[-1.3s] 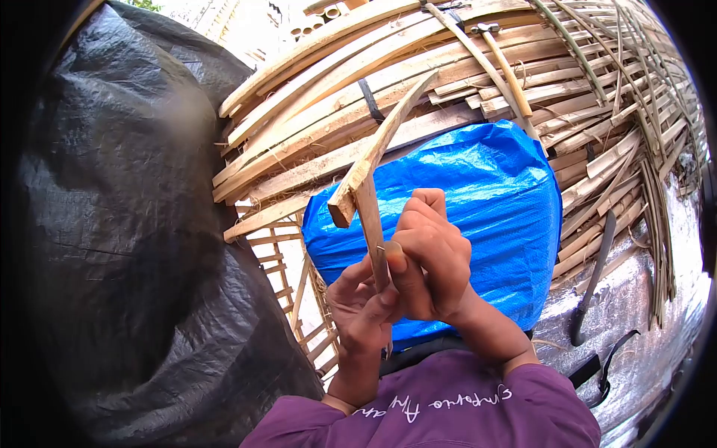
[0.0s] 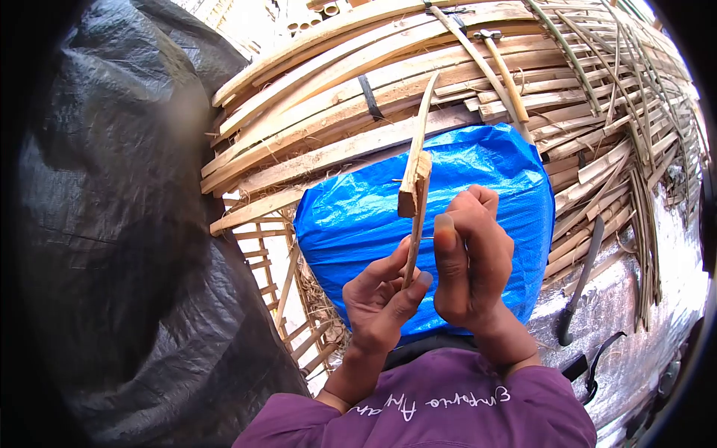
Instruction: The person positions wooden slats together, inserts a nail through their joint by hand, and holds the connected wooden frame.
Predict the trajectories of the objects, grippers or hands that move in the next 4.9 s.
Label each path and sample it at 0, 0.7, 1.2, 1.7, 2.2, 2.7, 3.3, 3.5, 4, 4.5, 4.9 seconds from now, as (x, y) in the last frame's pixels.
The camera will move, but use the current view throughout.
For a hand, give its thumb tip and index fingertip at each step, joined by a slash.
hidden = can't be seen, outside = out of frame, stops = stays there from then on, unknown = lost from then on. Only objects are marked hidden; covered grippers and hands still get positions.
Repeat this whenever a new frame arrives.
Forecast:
L-shaped wooden slat frame: (420, 177) (383, 179) (402, 172) (421, 172) (449, 180) (514, 196) (535, 200) (492, 191) (213, 162) (172, 72) (263, 56)
small metal nail: hidden (412, 236) (426, 239) (441, 237) (456, 234) (481, 238) (508, 241) (515, 242) (469, 222) (455, 241) hidden
left hand: (422, 289)/(402, 237) (409, 288)/(388, 238) (417, 289)/(401, 241) (431, 284)/(410, 235) (438, 292)/(423, 241) (464, 290)/(454, 242) (477, 294)/(474, 249) (448, 288)/(432, 240) (263, 255)/(255, 215) (191, 160)/(206, 136) (256, 100)/(269, 97)
right hand: (427, 229)/(438, 239) (418, 219)/(412, 235) (424, 227)/(433, 249) (440, 205)/(452, 233) (461, 203)/(462, 236) (508, 223)/(485, 237) (543, 205)/(522, 216) (537, 209)/(524, 241) (454, 232)/(471, 223) (456, 249)/(470, 239) (465, 227)/(476, 216)

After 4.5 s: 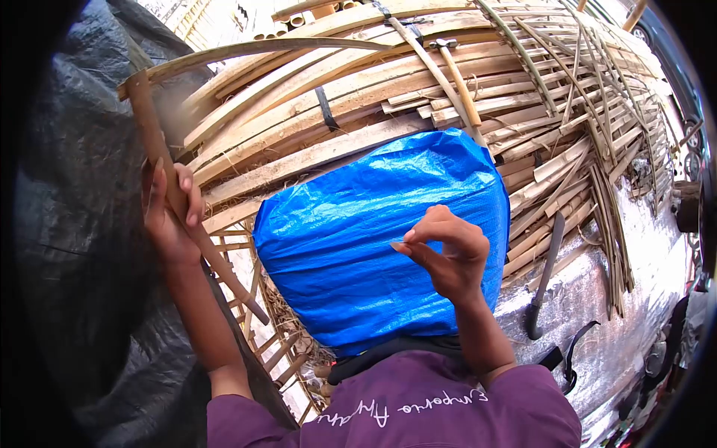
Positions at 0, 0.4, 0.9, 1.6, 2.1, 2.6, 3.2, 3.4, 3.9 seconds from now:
L-shaped wooden slat frame: (139, 87) (223, 70) (260, 110) (237, 87) (263, 69) (328, 92) (331, 118) (331, 120) (344, 91)
long pale bamboo slat: (438, 74) (438, 74) (438, 74) (438, 74) (438, 74) (438, 74) (438, 74) (438, 74) (460, 80)
left hand: (155, 171)/(167, 149) (215, 114)/(227, 110) (258, 136)/(265, 136) (226, 126)/(242, 124) (263, 127)/(259, 119) (302, 143)/(294, 137) (305, 169)/(297, 158) (303, 173)/(296, 160) (311, 143)/(307, 127)
right hand: (400, 248)/(412, 238) (410, 228)/(419, 217) (408, 199)/(414, 192) (403, 142)/(404, 138) (443, 151)/(444, 152) (471, 231)/(473, 225) (472, 138)/(474, 138) (472, 134)/(472, 134) (494, 121)/(497, 122)

